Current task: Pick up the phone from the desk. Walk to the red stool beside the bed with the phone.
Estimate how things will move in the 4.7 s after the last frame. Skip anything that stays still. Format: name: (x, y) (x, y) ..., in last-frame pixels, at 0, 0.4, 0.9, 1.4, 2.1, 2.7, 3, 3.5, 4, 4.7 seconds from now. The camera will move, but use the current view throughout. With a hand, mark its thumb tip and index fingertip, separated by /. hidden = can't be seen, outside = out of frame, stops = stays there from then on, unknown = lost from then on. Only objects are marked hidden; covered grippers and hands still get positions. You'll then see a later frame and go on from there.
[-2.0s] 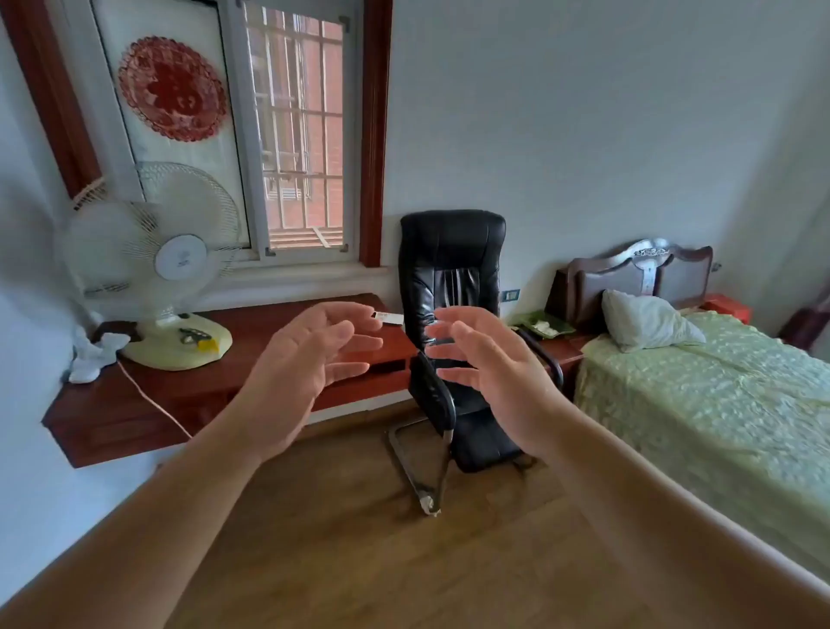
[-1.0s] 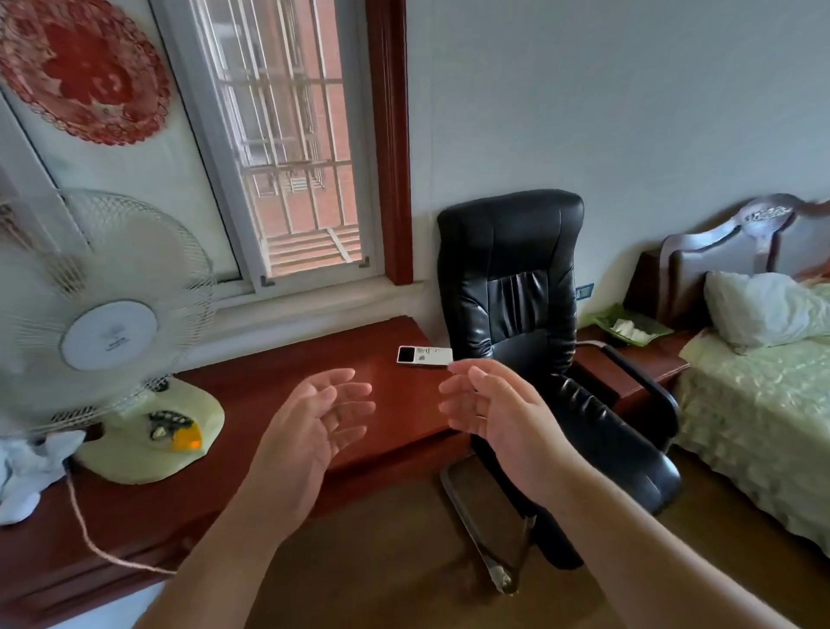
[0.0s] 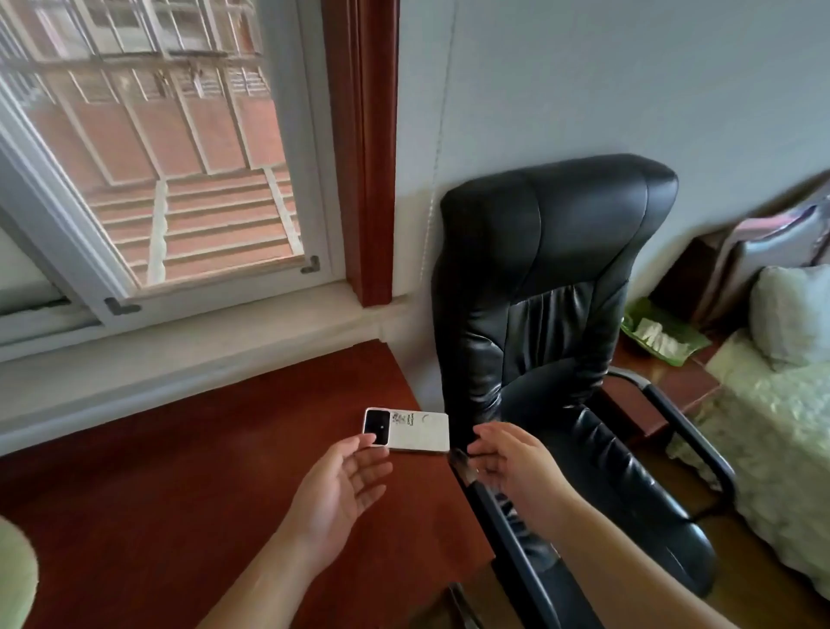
white smartphone: (406, 429) (406, 429) (407, 428) (406, 428) (438, 389) (528, 476) outside hidden hidden hidden
left hand: (355, 443)/(373, 438) (365, 413)/(380, 414) (368, 423)/(381, 424) (372, 425)/(384, 428) (365, 403)/(380, 405) (428, 470)/(450, 472) (573, 583)/(585, 584) outside unknown
right hand: (478, 435)/(469, 433) (468, 415)/(463, 417) (438, 423)/(439, 416) (435, 429)/(433, 423) (469, 400)/(469, 387) (574, 513)/(581, 497) outside unknown

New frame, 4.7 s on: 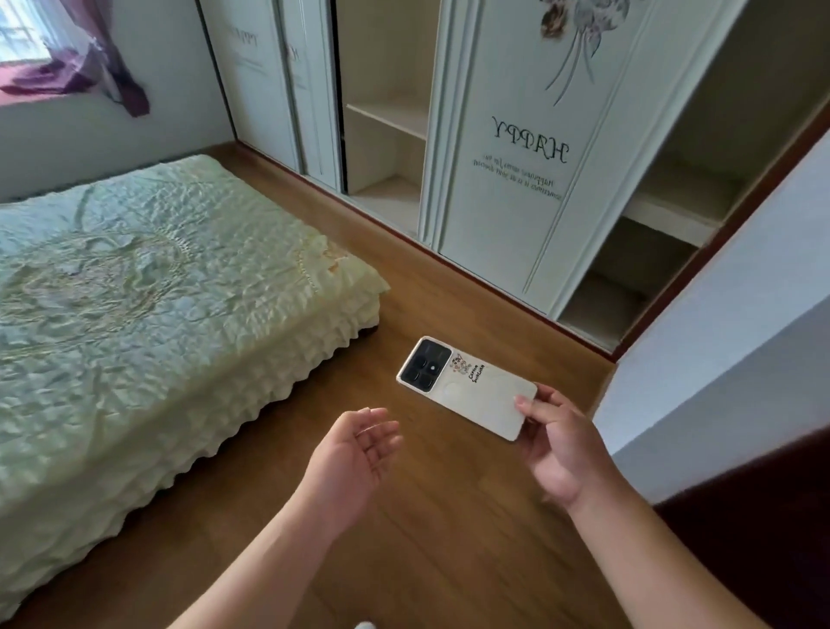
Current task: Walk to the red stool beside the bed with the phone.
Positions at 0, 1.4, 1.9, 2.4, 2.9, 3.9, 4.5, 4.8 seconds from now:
white smartphone: (467, 388) (459, 157) (440, 104) (428, 85) (411, 61) (295, 36) (257, 21) (233, 27)
left hand: (371, 419)/(389, 418) (415, 161)/(422, 164) (398, 96)/(403, 96) (401, 81)/(402, 87) (387, 72)/(390, 75) (274, 37)/(277, 40) (240, 9)/(241, 14) (210, 18)/(212, 16)
right hand: (516, 402)/(515, 387) (480, 160)/(483, 155) (458, 104)/(458, 103) (444, 86)/(443, 86) (425, 64)/(424, 59) (308, 36)/(307, 36) (269, 21)/(268, 23) (245, 25)/(244, 28)

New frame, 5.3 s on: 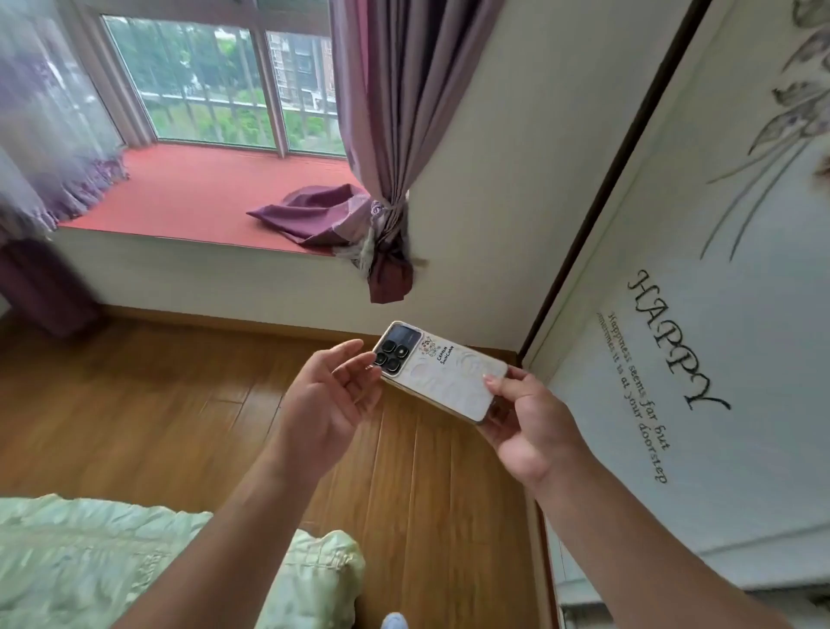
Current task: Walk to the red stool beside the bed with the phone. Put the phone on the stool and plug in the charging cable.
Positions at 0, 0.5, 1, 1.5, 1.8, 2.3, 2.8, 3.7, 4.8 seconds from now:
white smartphone: (440, 371) (344, 251) (269, 177) (129, 184) (9, 177) outside outside outside outside
left hand: (347, 365)/(366, 347) (269, 253)/(285, 247) (204, 191)/(216, 189) (53, 207)/(63, 203) outside outside outside outside outside
right hand: (484, 385)/(487, 373) (379, 254)/(379, 248) (299, 175)/(298, 173) (160, 179)/(160, 172) (40, 170)/(41, 162) outside outside outside outside

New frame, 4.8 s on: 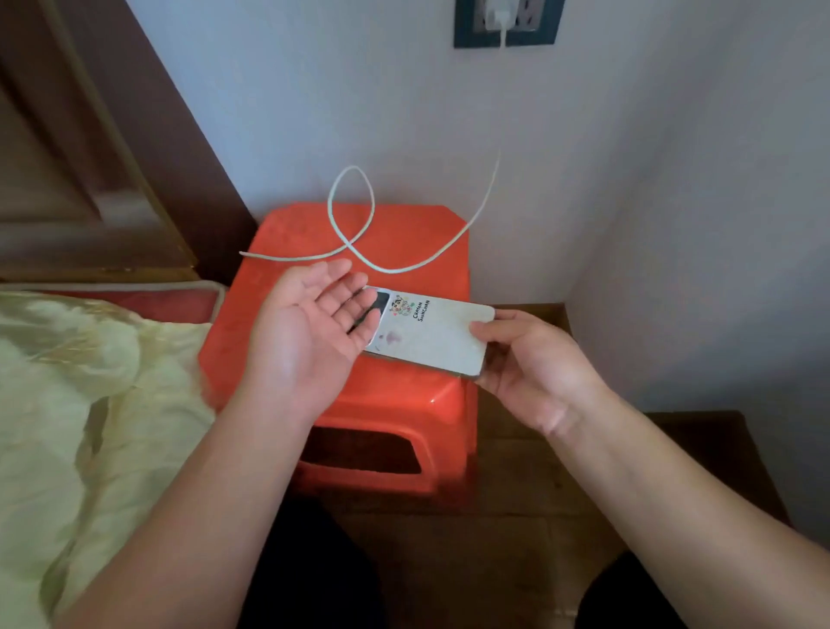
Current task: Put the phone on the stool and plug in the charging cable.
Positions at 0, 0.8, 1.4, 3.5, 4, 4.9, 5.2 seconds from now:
white smartphone: (425, 331) (418, 331) (409, 328) hidden (413, 332) stops
white charging cable: (359, 255) (359, 255) (359, 255) hidden (542, 163) (581, 222) (489, 304)
left hand: (329, 269)/(353, 267) (396, 270)/(407, 265) (419, 342)/(416, 319) unknown
right hand: (465, 335)/(456, 315) (450, 316)/(460, 320) (399, 138)/(404, 145) unknown

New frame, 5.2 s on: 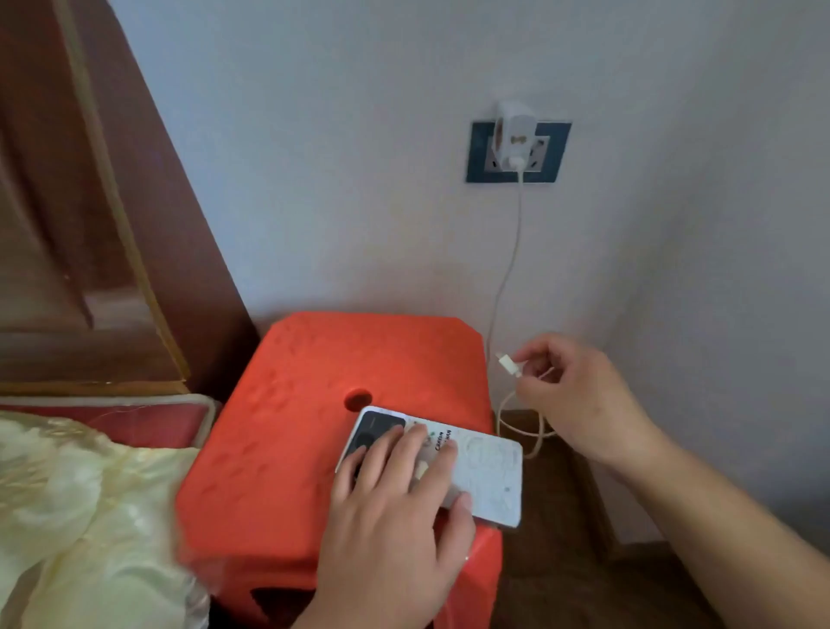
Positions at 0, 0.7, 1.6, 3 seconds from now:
white charging cable: (519, 429) (537, 520) (530, 500) (529, 505)
left hand: (462, 510)/(455, 457) (460, 490)/(451, 445) (459, 489)/(449, 446) (466, 489)/(462, 448)
right hand: (519, 377)/(511, 368) (555, 524)/(547, 512) (538, 489)/(541, 495) (535, 474)/(535, 484)

